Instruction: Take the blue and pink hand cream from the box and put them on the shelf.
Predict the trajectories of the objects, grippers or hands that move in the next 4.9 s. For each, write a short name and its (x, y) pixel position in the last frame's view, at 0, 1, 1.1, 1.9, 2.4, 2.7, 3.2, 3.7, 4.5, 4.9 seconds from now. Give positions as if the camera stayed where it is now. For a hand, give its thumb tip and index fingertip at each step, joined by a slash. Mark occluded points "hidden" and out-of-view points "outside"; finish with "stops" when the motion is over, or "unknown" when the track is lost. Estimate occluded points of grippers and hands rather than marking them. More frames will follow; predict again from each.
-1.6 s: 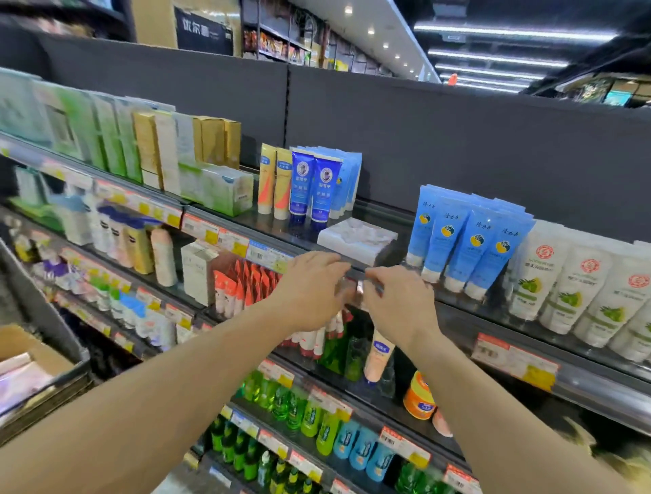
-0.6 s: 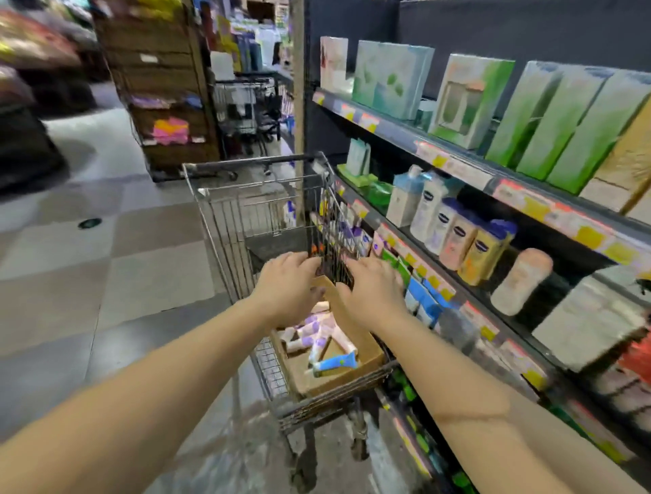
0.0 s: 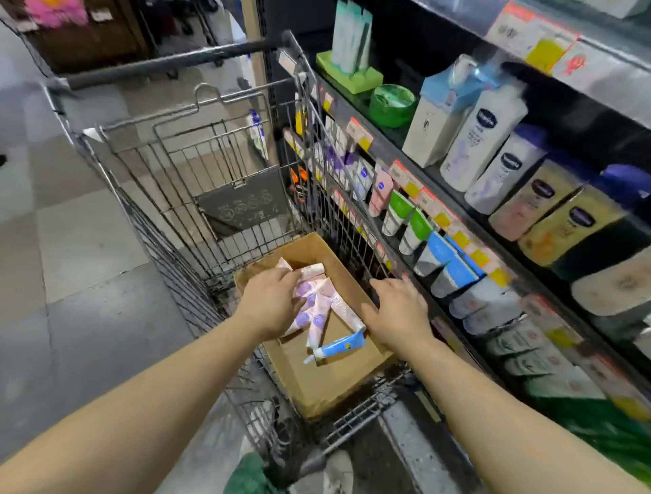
blue hand cream tube: (337, 347) (350, 340) (352, 343) (362, 333) (364, 335) (371, 329) (603, 410) hidden hidden hidden
pink hand cream tube: (318, 321) (318, 321) (318, 321) (318, 322) (321, 329) (337, 309) (555, 348) hidden hidden hidden
left hand: (307, 297)/(299, 273) (333, 351)/(335, 342) (336, 352)/(336, 344) (315, 331)/(305, 324) (320, 342)/(316, 346) (331, 327)/(331, 324) (546, 410)/(572, 394) unknown
right hand: (362, 301)/(371, 288) (343, 347)/(352, 334) (345, 347)/(352, 334) (343, 332)/(348, 337) (344, 334)/(351, 338) (351, 327)/(358, 330) (580, 382)/(553, 380) unknown

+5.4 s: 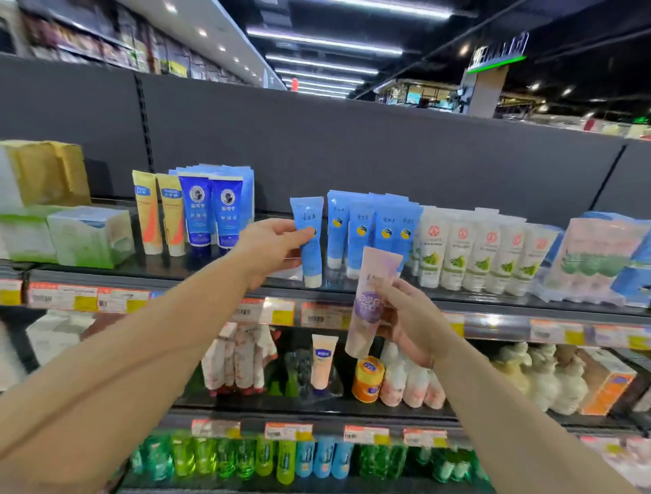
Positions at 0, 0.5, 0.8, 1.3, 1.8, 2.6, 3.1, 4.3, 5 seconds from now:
blue hand cream tube: (309, 240) (332, 230) (337, 237) (336, 237) (340, 237) stops
pink hand cream tube: (370, 303) (387, 306) (390, 307) (388, 310) (388, 313) (365, 298) (298, 275) (278, 197) (271, 211)
left hand: (312, 232)/(315, 232) (334, 222)/(334, 215) (340, 225)/(340, 219) (340, 226)/(335, 219) (342, 226)/(336, 220) (325, 226)/(313, 218) (281, 220)/(284, 230) (274, 280)/(276, 254) (271, 276)/(274, 251)
right hand: (372, 280)/(361, 282) (391, 277)/(382, 269) (394, 277)/(385, 269) (390, 283)/(381, 274) (391, 287)/(383, 277) (367, 269)/(358, 264) (298, 246)/(291, 243) (284, 169)/(277, 164) (275, 178)/(278, 166)

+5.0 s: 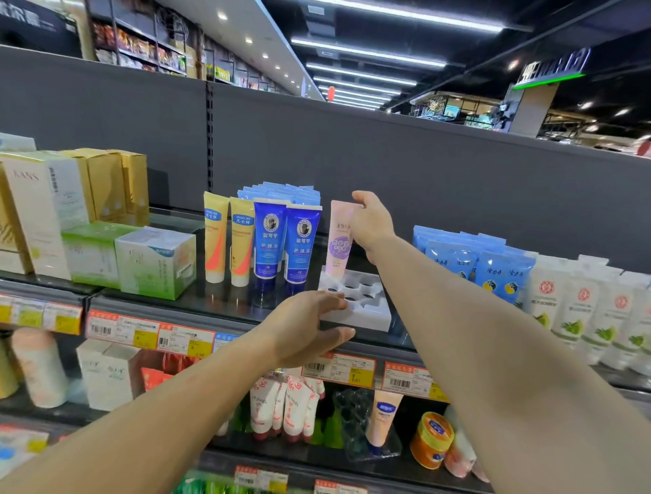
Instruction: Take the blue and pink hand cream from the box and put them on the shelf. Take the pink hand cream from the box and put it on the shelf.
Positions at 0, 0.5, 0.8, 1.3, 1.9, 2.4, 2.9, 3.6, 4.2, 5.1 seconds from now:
left hand: (353, 327)/(351, 294) (331, 303)/(327, 272) (289, 331)/(286, 300) outside outside outside outside outside outside outside
right hand: (352, 207)/(354, 192) (355, 241)/(363, 230) (319, 298)/(331, 282) outside/(19, 456) outside outside outside outside outside outside

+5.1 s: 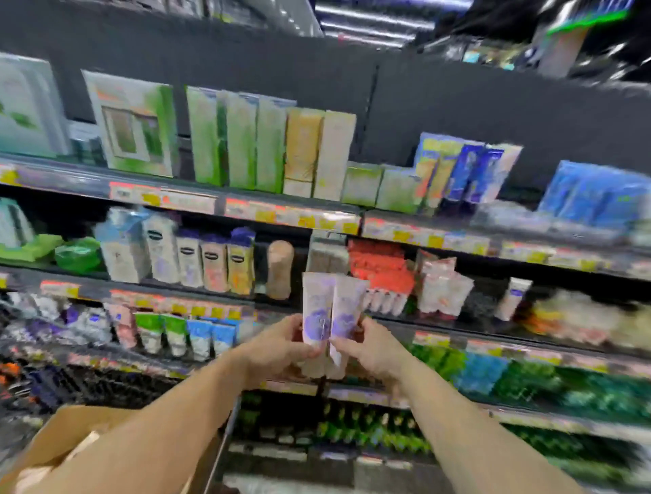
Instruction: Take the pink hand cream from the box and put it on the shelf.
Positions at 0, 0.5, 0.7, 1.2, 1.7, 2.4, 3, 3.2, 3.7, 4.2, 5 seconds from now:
pink hand cream tube: (345, 318) (596, 302) (582, 262) (576, 170) (557, 164) (532, 177) stops
pink hand cream tube: (316, 321) (556, 296) (544, 254) (495, 186) (504, 184) (495, 190) (526, 169) (527, 168) (521, 176) (517, 177) (526, 177)
left hand: (322, 357)/(329, 331) (599, 324)/(588, 306) (578, 272)/(566, 260) (515, 197)/(514, 192) (530, 193)/(520, 187) (517, 198)/(511, 190) (540, 184)/(540, 173) (524, 206)/(513, 192) (518, 213)/(509, 206) (517, 215)/(510, 204) (523, 204)/(511, 194)
right hand: (332, 343)/(339, 331) (605, 298)/(605, 291) (585, 249)/(584, 242) (576, 153)/(584, 154) (564, 135)/(557, 142) (533, 153)/(529, 158) (546, 138)/(544, 141) (545, 139)/(543, 141) (536, 147)/(539, 150) (535, 149)/(537, 153) (548, 168)/(538, 169)

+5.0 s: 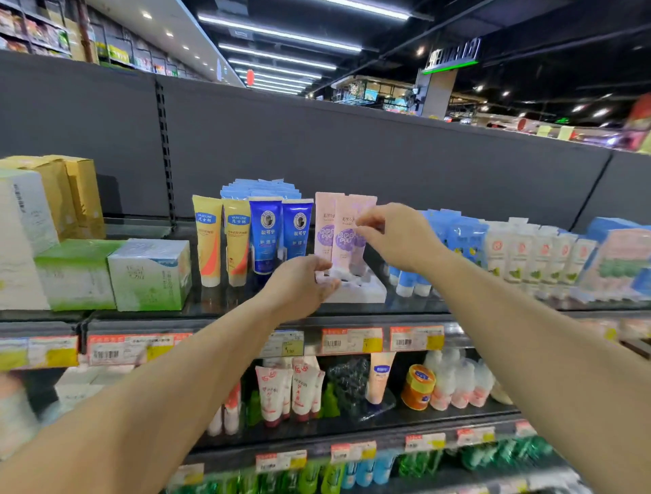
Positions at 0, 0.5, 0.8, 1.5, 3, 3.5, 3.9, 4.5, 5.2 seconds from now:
pink hand cream tube: hidden hidden hidden hidden outside outside outside outside (356, 333)
pink hand cream tube: hidden hidden hidden hidden outside outside outside outside (296, 317)
left hand: (340, 277)/(331, 259) (259, 434)/(253, 372) outside unknown
right hand: (361, 226)/(355, 226) (282, 430)/(293, 373) outside outside outside outside outside outside (367, 273)/(369, 280)

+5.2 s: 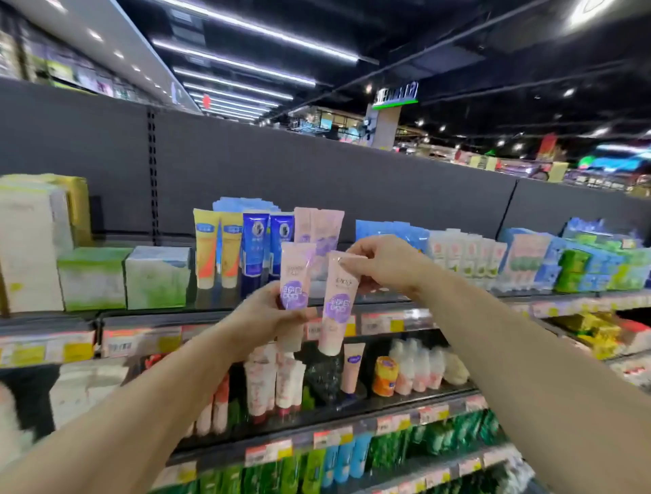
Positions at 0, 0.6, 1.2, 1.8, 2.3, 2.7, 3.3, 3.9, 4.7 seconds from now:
pink hand cream tube: (340, 303) (325, 230) (311, 238) (310, 242) (310, 242) (310, 242) (310, 242) (310, 242) hidden
pink hand cream tube: (294, 295) (276, 260) (289, 261) (308, 250) (355, 234) (343, 237) (347, 243) (350, 245) hidden
left hand: (317, 312)/(311, 298) (289, 272)/(282, 265) (301, 271)/(290, 262) (318, 260)/(315, 252) (341, 285)/(331, 275) (331, 289)/(330, 276) (334, 276)/(325, 263) (150, 362)/(114, 352) unknown
right hand: (344, 263)/(346, 268) (326, 201)/(321, 203) (312, 197)/(307, 201) (308, 191)/(305, 203) (351, 203)/(351, 207) (339, 209)/(342, 212) (332, 207)/(330, 205) (153, 346)/(145, 331) unknown

